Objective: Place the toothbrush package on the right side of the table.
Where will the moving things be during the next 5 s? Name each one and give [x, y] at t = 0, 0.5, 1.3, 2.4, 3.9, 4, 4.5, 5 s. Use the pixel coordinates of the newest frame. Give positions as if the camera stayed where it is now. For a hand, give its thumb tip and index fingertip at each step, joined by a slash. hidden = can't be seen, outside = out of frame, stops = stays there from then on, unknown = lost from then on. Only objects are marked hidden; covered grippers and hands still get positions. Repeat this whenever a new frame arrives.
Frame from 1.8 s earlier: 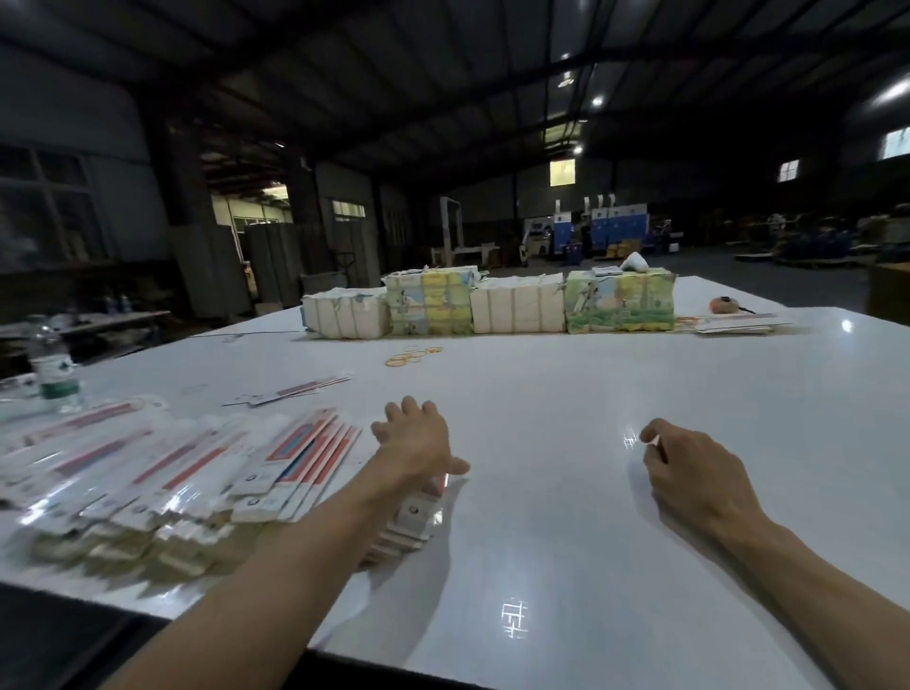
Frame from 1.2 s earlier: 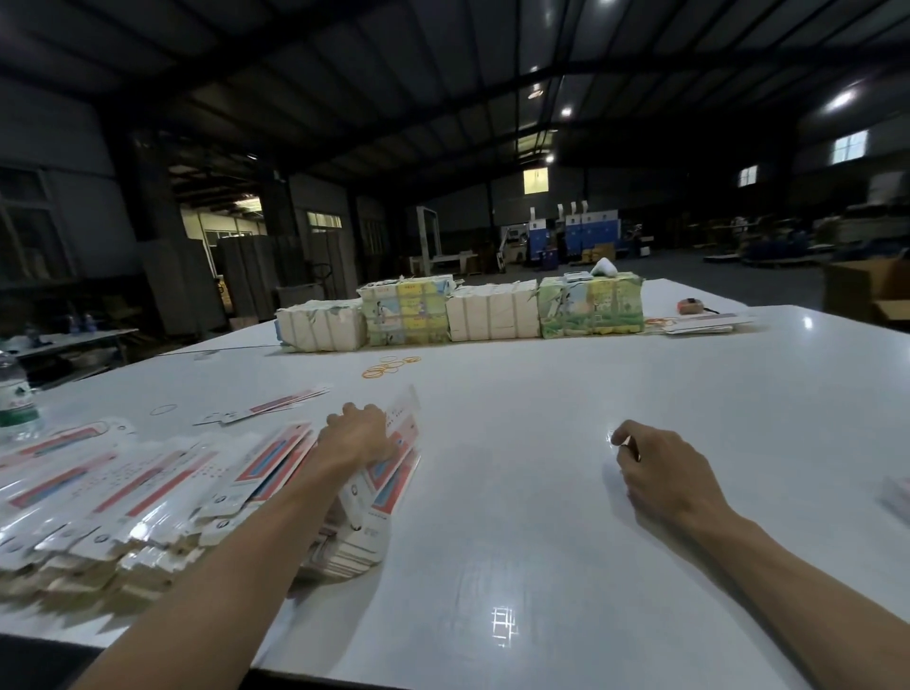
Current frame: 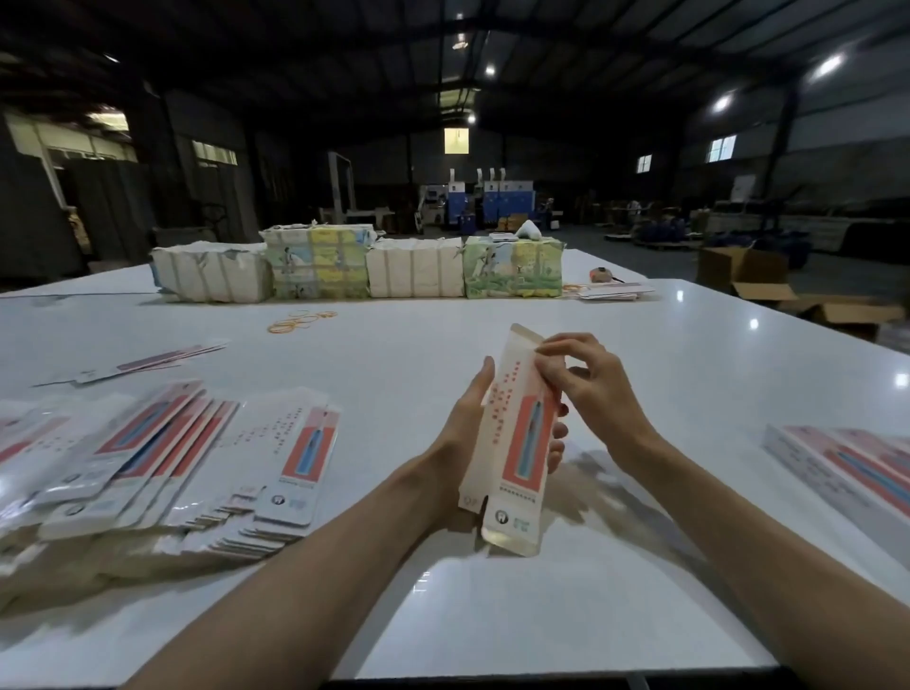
white and red toothbrush package: [518, 438] [499, 428] [514, 439] [505, 467] [510, 450] [511, 440] [820, 494] [865, 475]
left hand: [503, 362]/[562, 410] [494, 366]/[530, 411] [555, 397]/[501, 337] [559, 443]/[523, 361] [492, 361]/[499, 366] [486, 357]/[520, 371] [555, 413]/[572, 410] [569, 434]/[583, 424]
right hand: [541, 356]/[535, 360] [540, 353]/[542, 333] [527, 361]/[524, 338] [550, 356]/[530, 353] [491, 392]/[497, 374] [480, 419]/[499, 378] [753, 469]/[758, 438] [722, 423]/[726, 402]

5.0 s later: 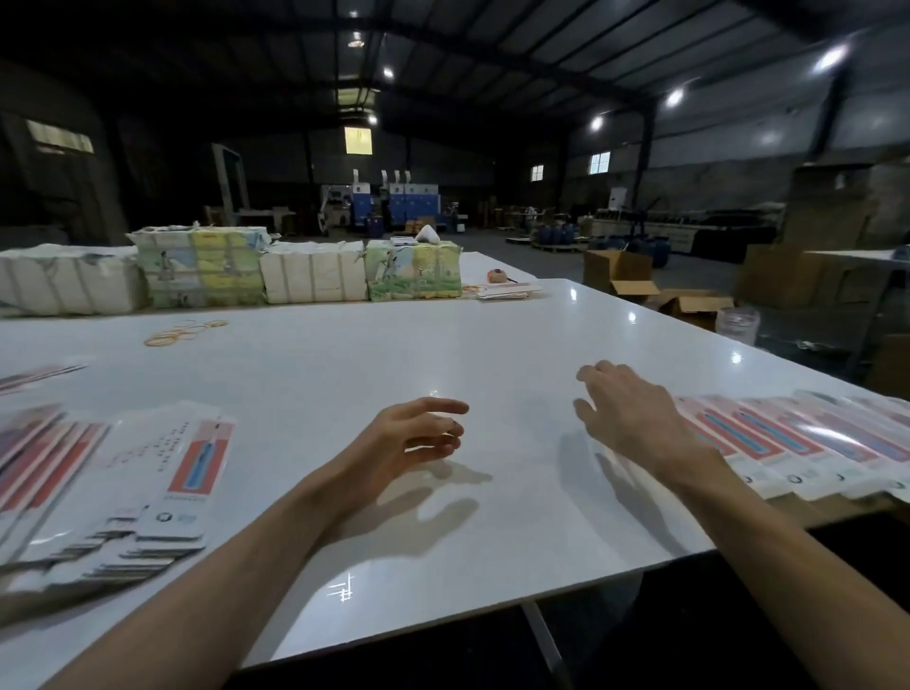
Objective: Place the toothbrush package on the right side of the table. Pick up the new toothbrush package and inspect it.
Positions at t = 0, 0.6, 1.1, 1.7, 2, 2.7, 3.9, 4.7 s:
white and red toothbrush package: [17, 434] [17, 434] [17, 434] [42, 381] [300, 376] [399, 436] [394, 413] [383, 433]
left hand: [452, 420]/[467, 410] [411, 385]/[417, 408] [28, 432]/outside [98, 359]/[53, 357] [317, 350]/[321, 354] [413, 383]/[426, 400] [381, 358]/[367, 327] [434, 418]/[388, 354]
right hand: [576, 398]/[581, 381] [430, 399]/[430, 413] [426, 404]/[417, 413] [423, 407]/[413, 415] [427, 394]/[412, 402] [420, 363]/[415, 363] [415, 354]/[414, 329] [424, 340]/[419, 345]

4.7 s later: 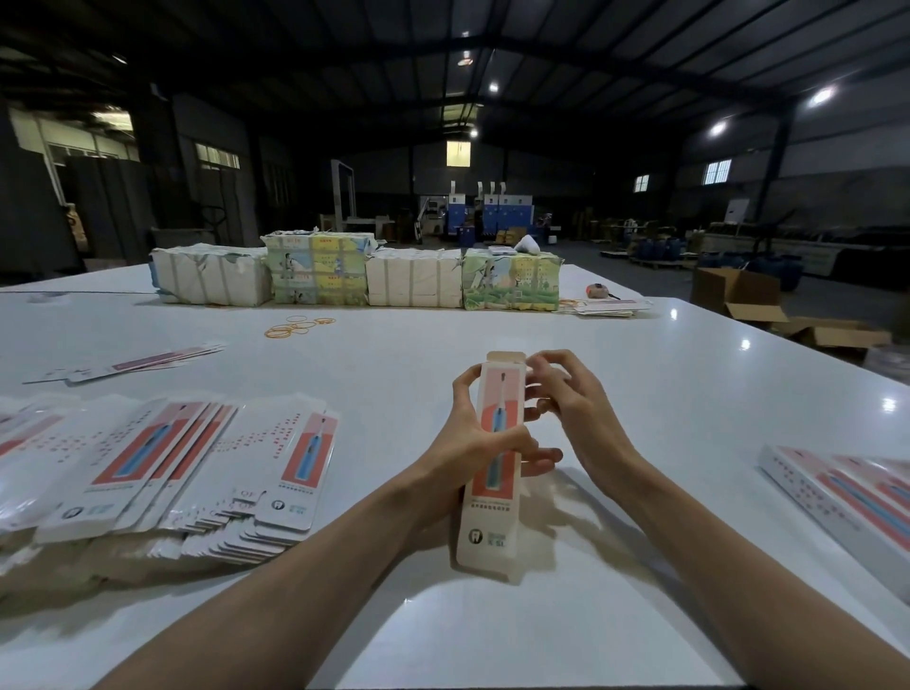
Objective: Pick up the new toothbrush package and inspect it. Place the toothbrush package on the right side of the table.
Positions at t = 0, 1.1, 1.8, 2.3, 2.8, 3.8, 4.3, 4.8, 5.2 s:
white and red toothbrush package: [495, 458] [502, 471] [494, 471] [511, 452] [771, 513] [828, 479] stops
white and red toothbrush package: [125, 464] [125, 464] [125, 464] [125, 464] [125, 464] [125, 464] [125, 464] [101, 460] [305, 373]
left hand: [540, 444]/[492, 367] [547, 454]/[507, 364] [543, 450]/[506, 368] [468, 365]/[516, 398] [537, 422]/[552, 430] [551, 431]/[547, 473] [209, 420]/[165, 382] [192, 427]/[112, 355] [349, 323]/[330, 336]
right hand: [535, 357]/[527, 361] [538, 368]/[529, 369] [524, 379]/[518, 377] [479, 437]/[494, 416] [718, 485]/[715, 459] [563, 409]/[555, 404] [551, 413]/[537, 414] stops

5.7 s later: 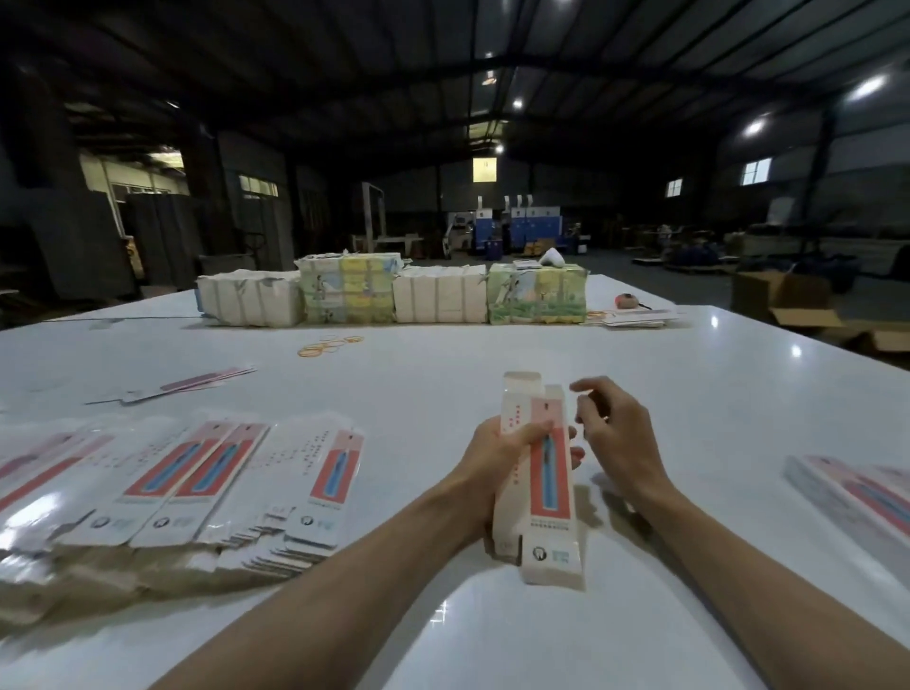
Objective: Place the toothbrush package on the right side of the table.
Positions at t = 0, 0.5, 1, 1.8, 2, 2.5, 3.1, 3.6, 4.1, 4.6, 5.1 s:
white and red toothbrush package: [540, 477] [523, 495] [511, 483] [516, 471] [504, 480] [508, 492] [511, 495] [477, 492] [503, 491] [796, 545] outside
left hand: [550, 418]/[551, 422] [542, 416]/[553, 438] [509, 381]/[558, 426] [566, 411]/[525, 376] [562, 439]/[523, 388] [577, 454]/[541, 394] [581, 466]/[541, 381] [556, 447]/[513, 382] [500, 383]/[507, 394] [561, 447]/[568, 440] [564, 467]/[582, 461]
right hand: [583, 395]/[572, 387] [540, 400]/[530, 402] [543, 387]/[531, 381] [544, 387]/[540, 372] [542, 392]/[536, 392] [569, 385]/[550, 384] [568, 391]/[555, 391] [545, 397]/[535, 386] [507, 421]/[515, 406] [723, 483]/[722, 439] [787, 485]/[792, 441]

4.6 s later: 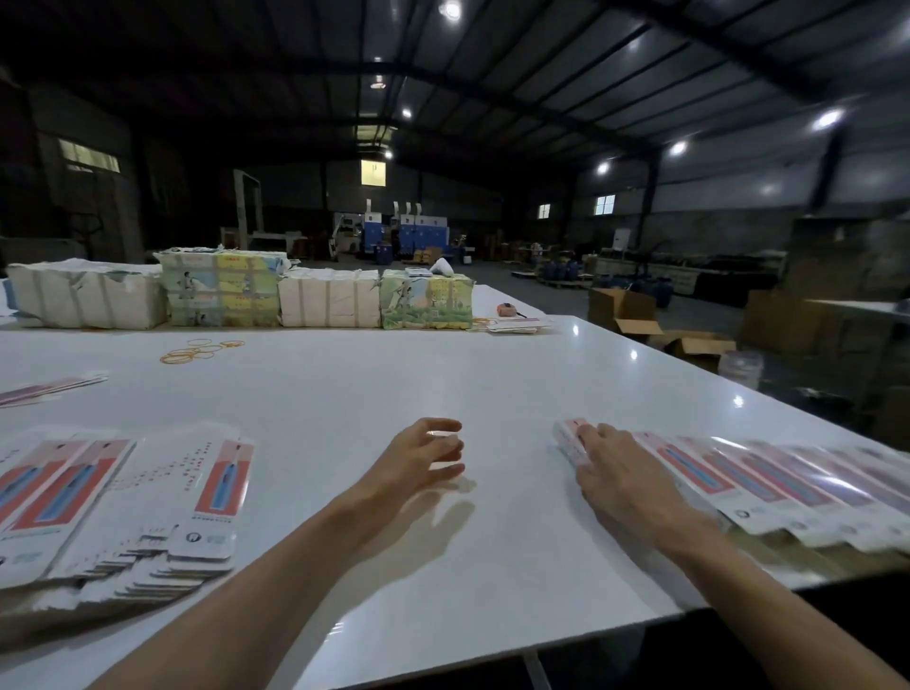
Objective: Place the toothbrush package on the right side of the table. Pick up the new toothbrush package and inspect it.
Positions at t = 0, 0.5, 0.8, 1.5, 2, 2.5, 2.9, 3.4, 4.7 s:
white and red toothbrush package: [614, 474] [660, 454] stops
white and red toothbrush package: [17, 487] [17, 487] [17, 487] [17, 487] outside [126, 379] [400, 436] [426, 455] [419, 454]
left hand: [455, 437]/[461, 431] [457, 455]/[472, 449] [467, 454]/[475, 447] [90, 426]/[100, 418] [62, 471]/outside [156, 345]/[129, 354] [413, 404]/[412, 408] [430, 397]/[447, 418] [404, 383]/[418, 372]
right hand: [579, 456]/[578, 422] [621, 453]/[625, 420] [475, 409]/[477, 404] [474, 428]/[458, 430] [473, 429]/[459, 433] [468, 430]/[452, 432] [475, 418]/[460, 421] [447, 395]/[440, 382] [439, 392]/[439, 369]

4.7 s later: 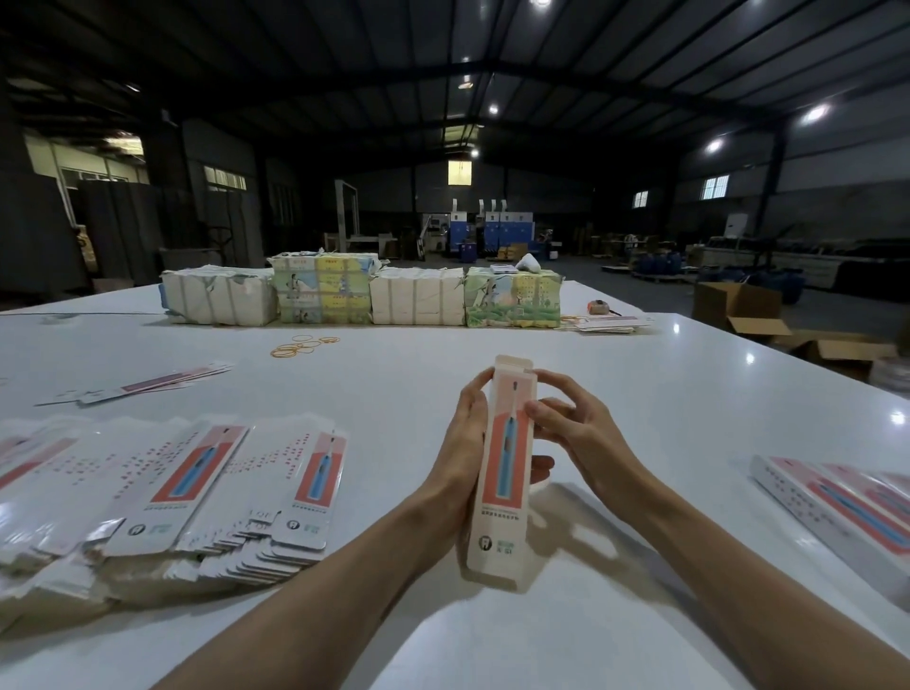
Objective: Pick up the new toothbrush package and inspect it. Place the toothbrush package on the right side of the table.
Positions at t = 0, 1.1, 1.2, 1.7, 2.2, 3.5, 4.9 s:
white and red toothbrush package: [503, 467] [508, 502] [507, 504] [506, 507] [505, 505] [856, 525] hidden
left hand: [488, 386]/[502, 374] [561, 460]/[524, 396] [561, 463]/[522, 393] [560, 467]/[522, 393] [554, 457]/[515, 401] [540, 457]/[564, 458] [228, 455]/[187, 434]
right hand: [525, 397]/[525, 373] [553, 386]/[531, 389] [548, 392]/[532, 389] [548, 403]/[531, 398] [534, 411]/[523, 409] [792, 498]/[789, 458] [554, 434]/[535, 439]

